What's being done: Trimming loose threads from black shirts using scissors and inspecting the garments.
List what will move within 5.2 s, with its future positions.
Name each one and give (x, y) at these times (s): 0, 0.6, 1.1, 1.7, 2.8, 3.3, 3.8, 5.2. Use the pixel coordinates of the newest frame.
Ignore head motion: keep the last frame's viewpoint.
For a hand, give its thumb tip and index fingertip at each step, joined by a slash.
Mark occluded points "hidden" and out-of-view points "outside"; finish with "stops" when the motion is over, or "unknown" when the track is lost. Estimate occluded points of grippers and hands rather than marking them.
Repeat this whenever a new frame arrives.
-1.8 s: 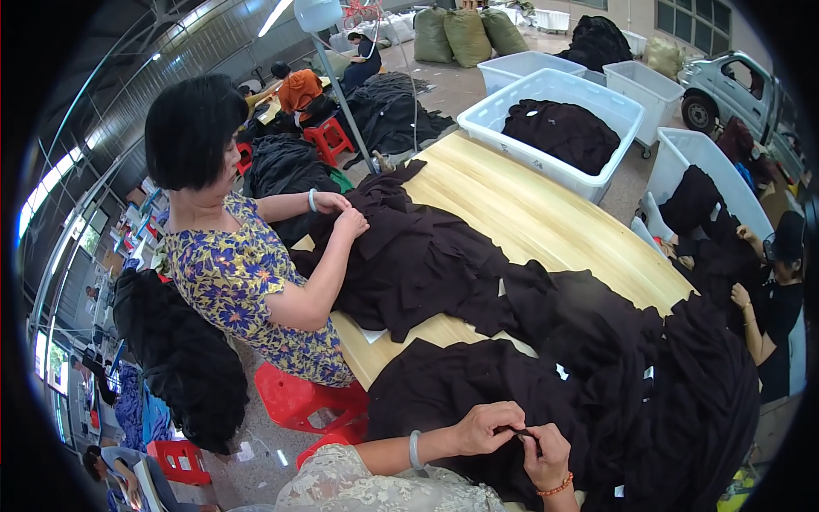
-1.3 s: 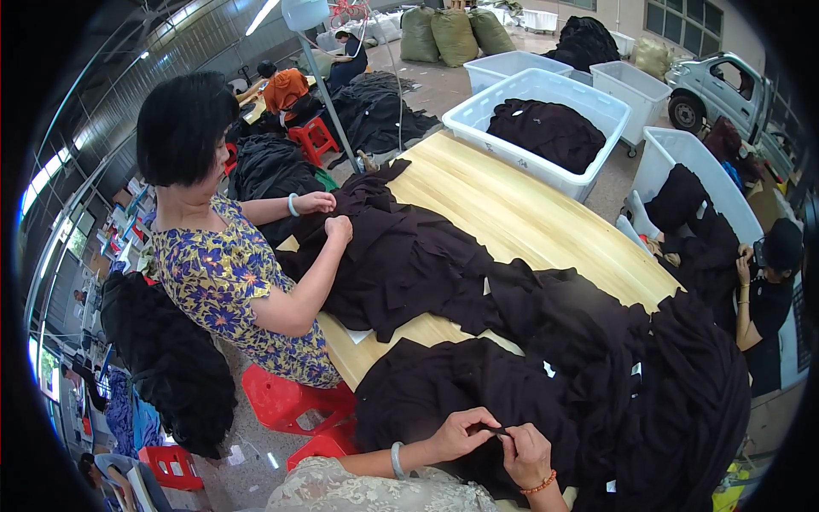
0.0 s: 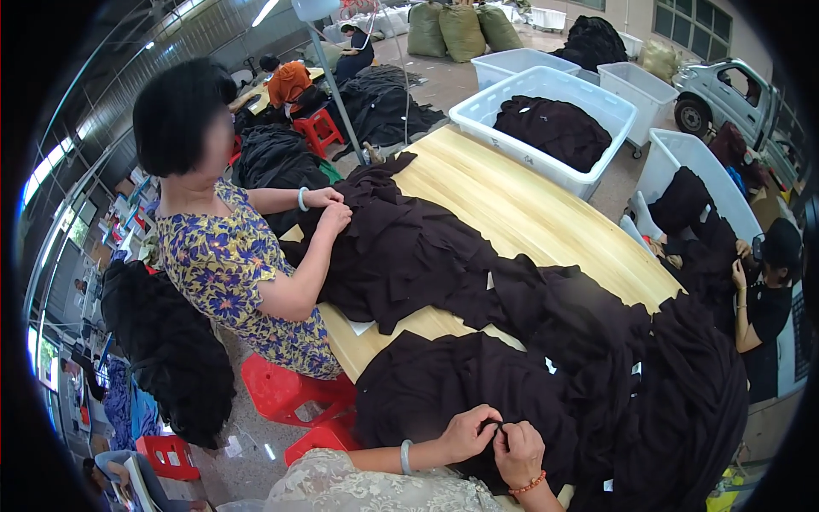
black button-up shirt: (467, 394) (475, 393) (485, 388) (498, 401) (511, 400) stops
left hand: (493, 426)/(497, 420) (495, 419)/(494, 414) (490, 412)/(494, 412) (507, 395)/(519, 396) (498, 422)/(507, 430) (497, 441)/(507, 433) (496, 439)/(500, 435) (496, 431)/(493, 430)
right hand: (500, 434)/(505, 430) (533, 420)/(538, 411) (497, 424)/(498, 420) (516, 417)/(516, 415) (551, 409)/(553, 408) (543, 414)/(546, 413) (544, 417)/(549, 415) (506, 437)/(513, 431)

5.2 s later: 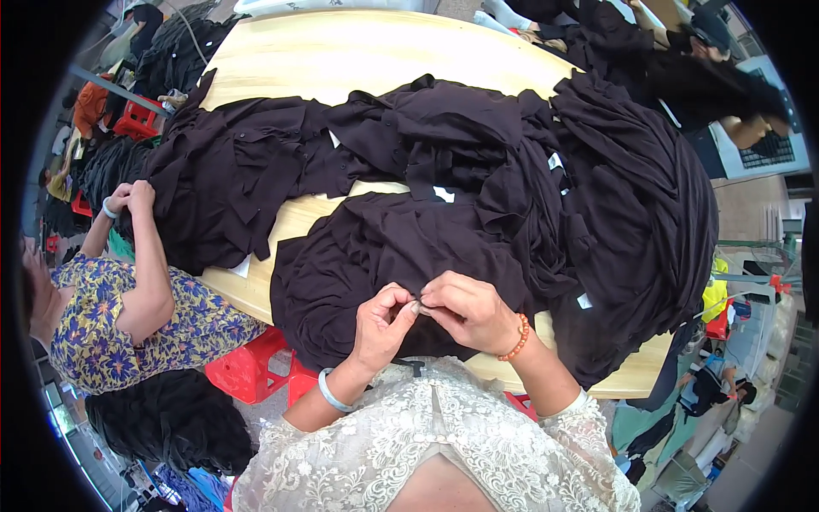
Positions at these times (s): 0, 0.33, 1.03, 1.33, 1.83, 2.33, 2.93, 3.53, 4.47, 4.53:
black button-up shirt: (416, 262) (415, 255) (404, 255) (397, 257) (375, 268) (348, 281) (445, 305) outside outside outside
left hand: (417, 306)/(414, 307) (409, 304)/(415, 284) (401, 311)/(397, 300) (375, 302)/(368, 291) (290, 322)/(290, 310) (231, 302)/(221, 278) (445, 344)/(455, 302) (396, 43)/(380, 17) (366, 128)/(375, 133) (371, 134)/(380, 139)
right hand: (429, 313)/(431, 302) (424, 311)/(424, 305) (412, 308)/(410, 303) (410, 318)/(415, 311) (420, 288)/(417, 255) (423, 297)/(419, 292) (467, 285)/(460, 292) (518, 210)/(535, 189) (493, 190)/(523, 158) (479, 187)/(517, 149)

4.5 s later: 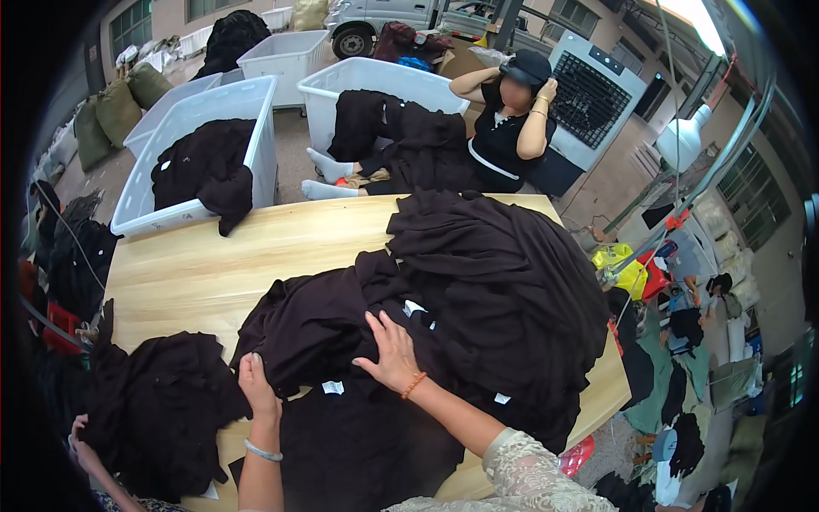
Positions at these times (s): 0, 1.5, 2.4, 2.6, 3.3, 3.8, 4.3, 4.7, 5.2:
black button-up shirt: (314, 323) (391, 380) (391, 380) (391, 382) (389, 385) (384, 377) (387, 374) (387, 378) (395, 383)
left hand: (253, 355)/(262, 356) (366, 474)/(354, 449) (357, 463)/(352, 446) (382, 469)/(372, 449) (385, 464)/(381, 459) (374, 458)/(370, 454) (375, 445)/(368, 443) (362, 450)/(360, 441) (357, 465)/(358, 458)
right hand: (358, 360)/(371, 314) (374, 464)/(369, 459) (374, 463)/(382, 458) (372, 449)/(370, 448) (376, 430)/(384, 426) (384, 448)/(381, 446) (385, 447)/(383, 438) (375, 447)/(370, 438) (373, 458)/(368, 452)

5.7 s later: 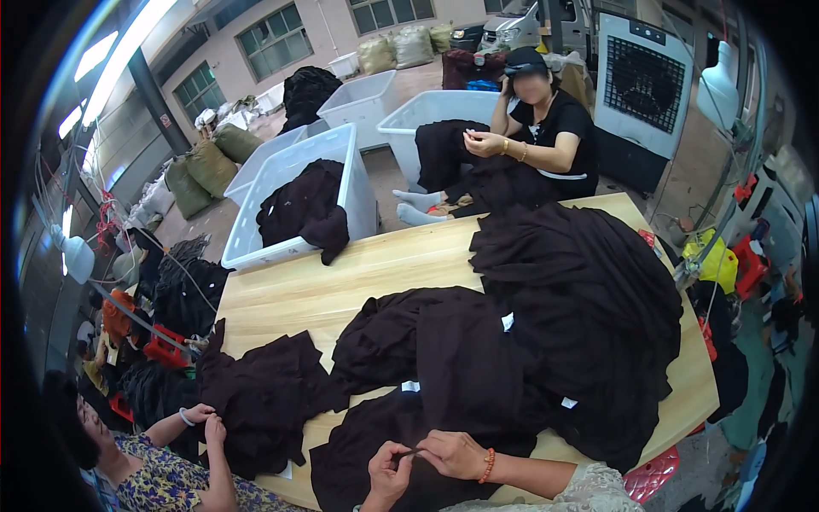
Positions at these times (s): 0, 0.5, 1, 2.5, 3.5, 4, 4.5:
black button-up shirt: (467, 378) (466, 377) (467, 375) (482, 391) (449, 385) (440, 392) (446, 394)
left hand: (412, 457)/(409, 454) (420, 444)/(417, 439) (412, 447)/(408, 444) (417, 455)/(414, 444) (437, 464)/(435, 461) (421, 478)/(420, 474) (407, 468)/(411, 468)
right hand: (422, 453)/(422, 447) (428, 446)/(429, 440) (416, 444)/(418, 439) (417, 456)/(422, 449) (437, 417)/(434, 422) (440, 417)/(439, 419) (414, 464)/(420, 462)

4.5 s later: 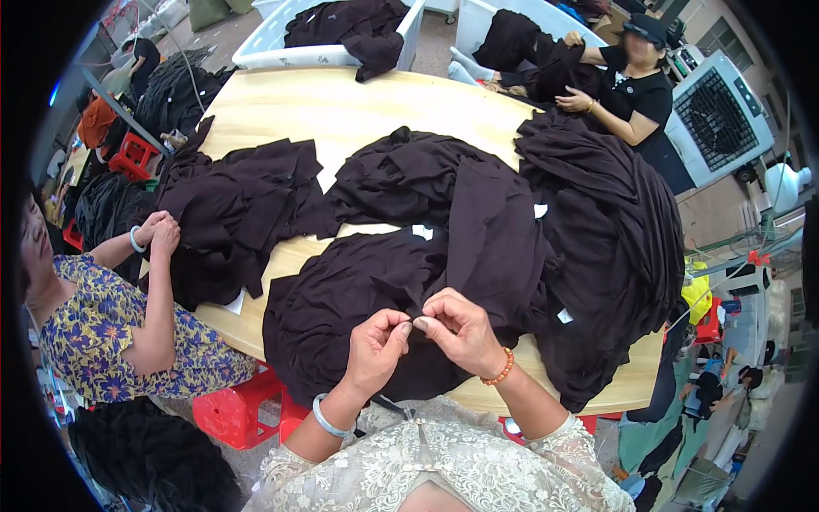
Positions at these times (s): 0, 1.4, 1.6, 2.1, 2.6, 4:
left hand: (408, 325)/(411, 327) (400, 335)/(401, 329) (398, 333)/(399, 325) (387, 319)/(390, 313) (395, 313)/(393, 309) (429, 340)/(430, 338)
right hand: (422, 323)/(428, 321) (418, 333)/(422, 329) (413, 329)/(417, 323) (406, 327)/(414, 323) (423, 315)/(426, 290) (461, 288)/(463, 289)

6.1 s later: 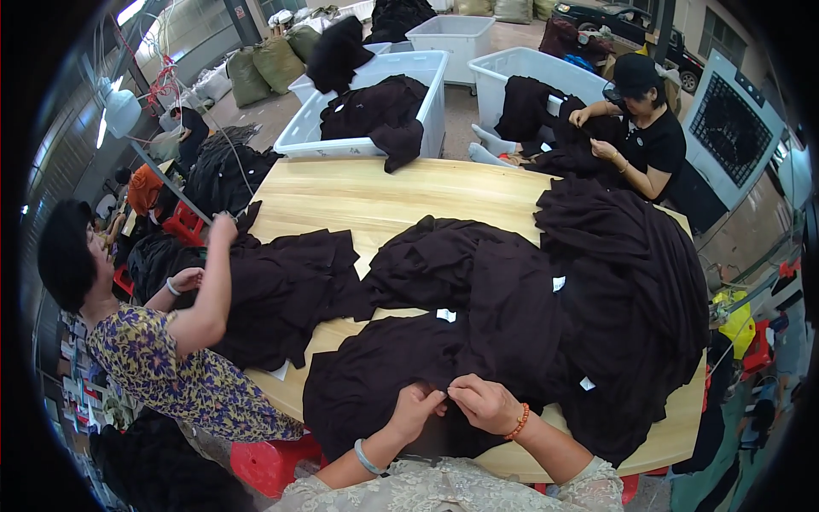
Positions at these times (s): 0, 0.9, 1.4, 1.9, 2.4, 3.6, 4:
black button-up shirt: (505, 326) (502, 332) (467, 349) (450, 440) (406, 242) (364, 126) hidden
black button-up shirt: (425, 262) (425, 262) (425, 262) (425, 262) (425, 262) (452, 267) (471, 344)
left hand: (443, 397)/(444, 391) (433, 405)/(434, 402) (387, 422)/(370, 430) (447, 453)/(455, 414) (367, 186)/(381, 186) (426, 325)/(416, 319) (421, 428)/(417, 416)
right hand: (456, 399)/(454, 393) (449, 399)/(447, 397) (474, 370)/(475, 329) (462, 458)/(439, 430) (575, 500)/(505, 482) (486, 308)/(502, 269) (561, 342)/(543, 329)

